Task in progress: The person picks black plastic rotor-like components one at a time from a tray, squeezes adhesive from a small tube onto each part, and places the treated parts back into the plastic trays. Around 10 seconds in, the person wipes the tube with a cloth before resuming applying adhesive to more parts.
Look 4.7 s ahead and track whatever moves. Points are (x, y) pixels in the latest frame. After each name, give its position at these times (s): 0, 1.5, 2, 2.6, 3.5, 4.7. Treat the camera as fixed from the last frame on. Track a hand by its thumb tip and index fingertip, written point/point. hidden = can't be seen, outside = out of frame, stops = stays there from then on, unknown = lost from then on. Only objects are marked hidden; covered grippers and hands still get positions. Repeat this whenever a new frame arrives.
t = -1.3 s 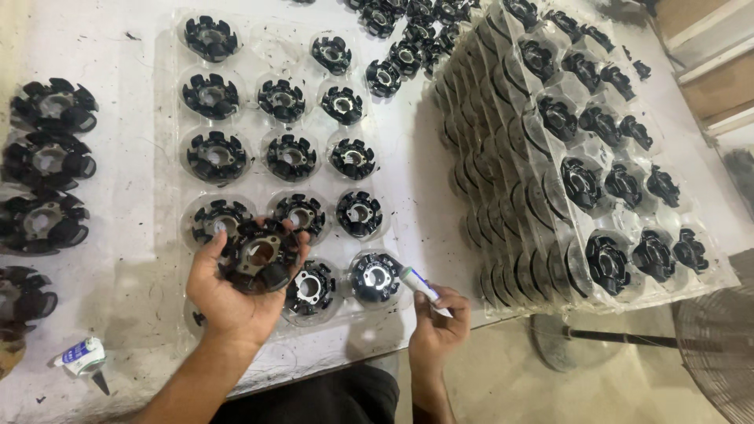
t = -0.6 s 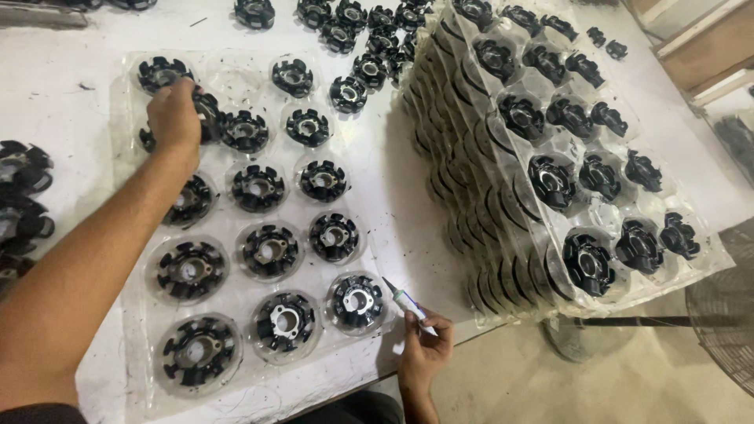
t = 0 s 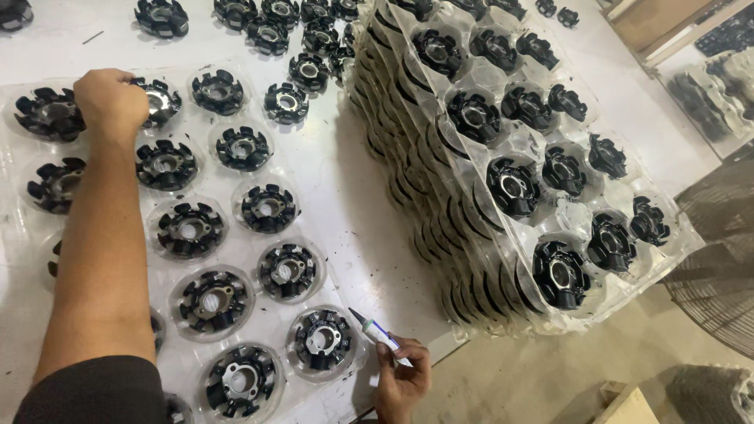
white and blue adhesive tube: (379, 336) (382, 317) (385, 314) (397, 316) (395, 316) (383, 324)
black rotor-like component: (151, 102) (139, 136) stops
black rotor-like component: (218, 92) (218, 92) (218, 92) (218, 92) (218, 92) (238, 128)
clear plastic tray of components: (191, 238) (191, 238) (194, 232) (204, 242) (208, 276) (208, 276)
left hand: (127, 75)/(139, 54) outside/(282, 410) (288, 394)/(293, 382) (298, 407)/(297, 403) (276, 374)/(263, 345) (276, 123)/(232, 111)
right hand: (381, 347)/(397, 354) (385, 330)/(399, 334) (389, 327)/(403, 331) (401, 326)/(415, 330) (403, 327)/(414, 330) (392, 333)/(401, 336)

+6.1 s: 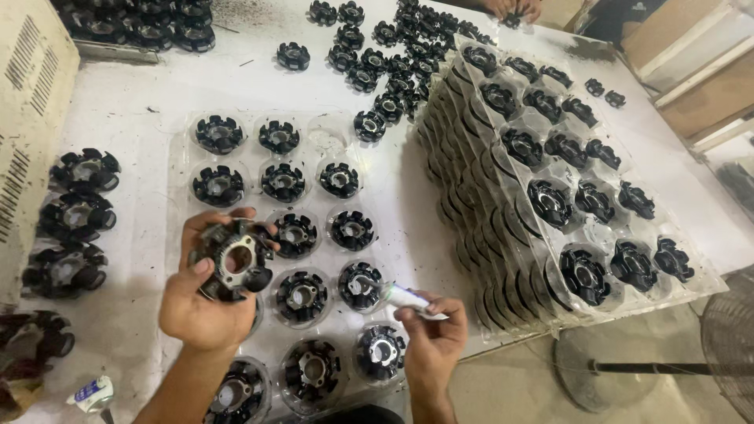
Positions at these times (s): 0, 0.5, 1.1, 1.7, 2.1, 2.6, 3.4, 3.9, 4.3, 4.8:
white and blue adhesive tube: (409, 300) (364, 320) (360, 328) (357, 328) (358, 327) (358, 327) (361, 319) (394, 331) (413, 331) (355, 385)
black rotor-like component: (234, 259) (251, 291) (237, 305) (239, 303) (241, 300) (237, 297) (246, 293) (230, 296) (208, 307) (210, 307)
left hand: (200, 268)/(227, 224) (270, 288)/(288, 254) (270, 290)/(289, 256) (279, 279)/(297, 254) (278, 277)/(300, 252) (275, 275)/(297, 249) (231, 269)/(268, 246) (211, 281)/(246, 256) (185, 298)/(219, 274) (173, 307)/(207, 288)
right hand: (406, 312)/(427, 310) (360, 328)/(388, 343) (358, 332)/(384, 353) (363, 330)/(378, 353) (362, 330)/(378, 352) (365, 329)/(379, 351) (358, 325)/(387, 338) (389, 340)/(418, 352) (411, 342)/(432, 352) (354, 389)/(368, 405)

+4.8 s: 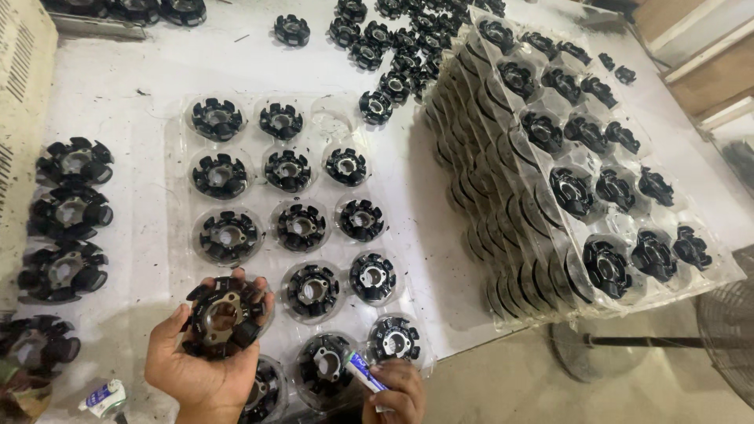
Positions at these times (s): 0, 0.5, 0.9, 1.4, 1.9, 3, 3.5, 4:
white and blue adhesive tube: (366, 375) (357, 351) (365, 338) (400, 326) (381, 360) (343, 259) (341, 262) (347, 269)
black rotor-like component: (224, 317) (227, 321) (230, 318) (243, 304) (270, 311) (268, 226) (269, 231) (273, 235)
left hand: (178, 305)/(212, 283) (183, 306)/(214, 285) (189, 306)/(218, 282) (199, 295)/(239, 269) (221, 298)/(264, 270) (226, 207)/(270, 198) (226, 212)/(273, 201) (230, 213)/(272, 205)
right hand: (365, 378)/(380, 394) (358, 357)/(370, 374) (359, 342)/(378, 355) (398, 335)/(422, 347) (378, 362)/(413, 386) (345, 264)/(367, 280) (342, 263)/(364, 284) (349, 270)/(370, 292)

